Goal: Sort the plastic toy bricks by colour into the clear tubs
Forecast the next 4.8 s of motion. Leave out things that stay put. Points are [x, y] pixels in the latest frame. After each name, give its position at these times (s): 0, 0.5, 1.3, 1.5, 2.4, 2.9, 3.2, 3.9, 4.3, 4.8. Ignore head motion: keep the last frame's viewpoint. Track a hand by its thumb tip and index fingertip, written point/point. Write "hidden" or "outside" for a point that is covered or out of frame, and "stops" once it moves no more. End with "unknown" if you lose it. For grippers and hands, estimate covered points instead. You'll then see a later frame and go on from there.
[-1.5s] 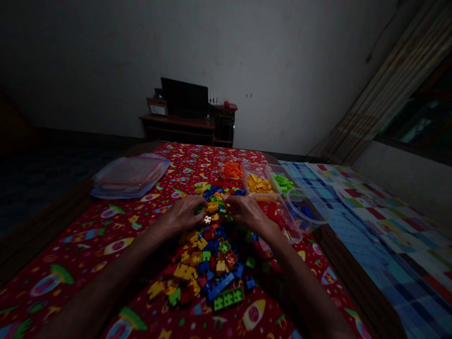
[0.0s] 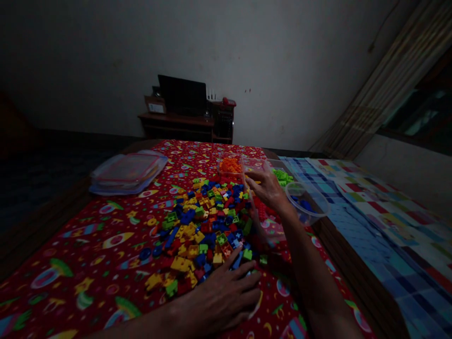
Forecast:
pile of mixed toy bricks: [205, 231] [204, 222] [202, 238] [203, 233] [216, 227] [207, 232] [207, 243] stops
light green brick: hidden hidden [196, 217] [209, 195] [291, 172] hidden hidden hidden hidden hidden
left hand: [251, 313]/[257, 299] [225, 228]/[237, 222] [181, 257]/[186, 224] [190, 258]/[194, 227] [217, 239]/[226, 217] [216, 232]/[222, 225] [202, 210]/[205, 208] [196, 204]/[199, 205] [196, 217]/[197, 209] [201, 203]/[201, 192]
right hand: [247, 178]/[242, 175] [234, 189]/[229, 185] [212, 215]/[203, 216] [220, 202]/[219, 200] [292, 167]/[287, 163] [240, 201]/[237, 203] [230, 207]/[222, 202] [232, 199]/[221, 196] [288, 173]/[281, 170] [266, 176]/[259, 176]

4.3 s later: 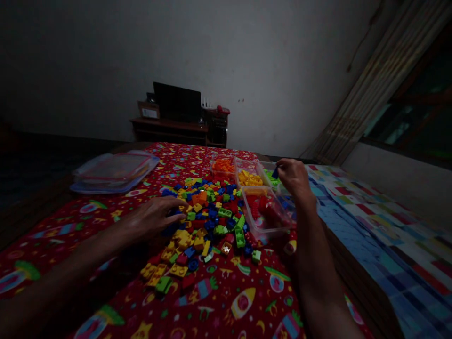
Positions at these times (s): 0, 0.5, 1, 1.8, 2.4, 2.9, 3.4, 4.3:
small blue brick: hidden hidden [211, 188] [296, 181] hidden hidden hidden hidden
small blue brick: hidden hidden hidden hidden hidden [183, 200] [195, 203] hidden
left hand: [186, 214]/[187, 208] [192, 198]/[192, 189] [197, 197]/[199, 196] [167, 197]/[171, 190] [162, 186]/[165, 180] [182, 197]/[182, 180] [193, 201]/[192, 188] [175, 211]/[174, 214]
right hand: [278, 171]/[272, 168] [257, 172]/[251, 173] [216, 194]/[214, 194] [297, 181]/[296, 183] [207, 219]/[203, 211] [219, 210]/[203, 201] [196, 208]/[193, 201] unknown

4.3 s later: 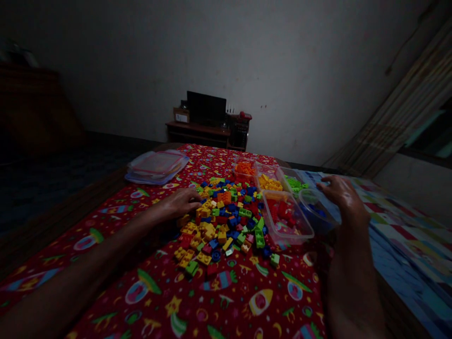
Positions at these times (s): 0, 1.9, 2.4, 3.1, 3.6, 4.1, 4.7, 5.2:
blue brick: hidden hidden hidden hidden hidden hidden [222, 197] [318, 181]
left hand: [203, 205]/[201, 207] [225, 217]/[228, 212] [231, 249]/[245, 244] [218, 215]/[226, 211] [219, 219]/[220, 212] [219, 210]/[224, 202] [228, 203]/[224, 195] [234, 222]/[238, 217]

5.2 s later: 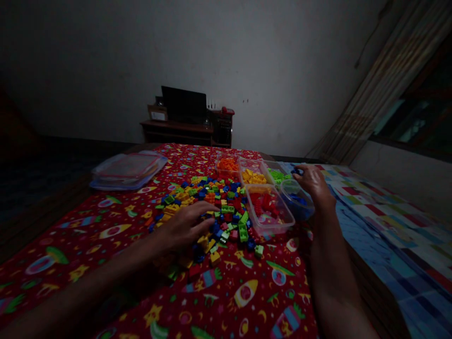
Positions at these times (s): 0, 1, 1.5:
left hand: [214, 220]/[219, 215] [215, 224]/[219, 211] [209, 218]/[211, 195]
right hand: [293, 175]/[292, 169] [239, 223]/[229, 217] [237, 206]/[233, 207]

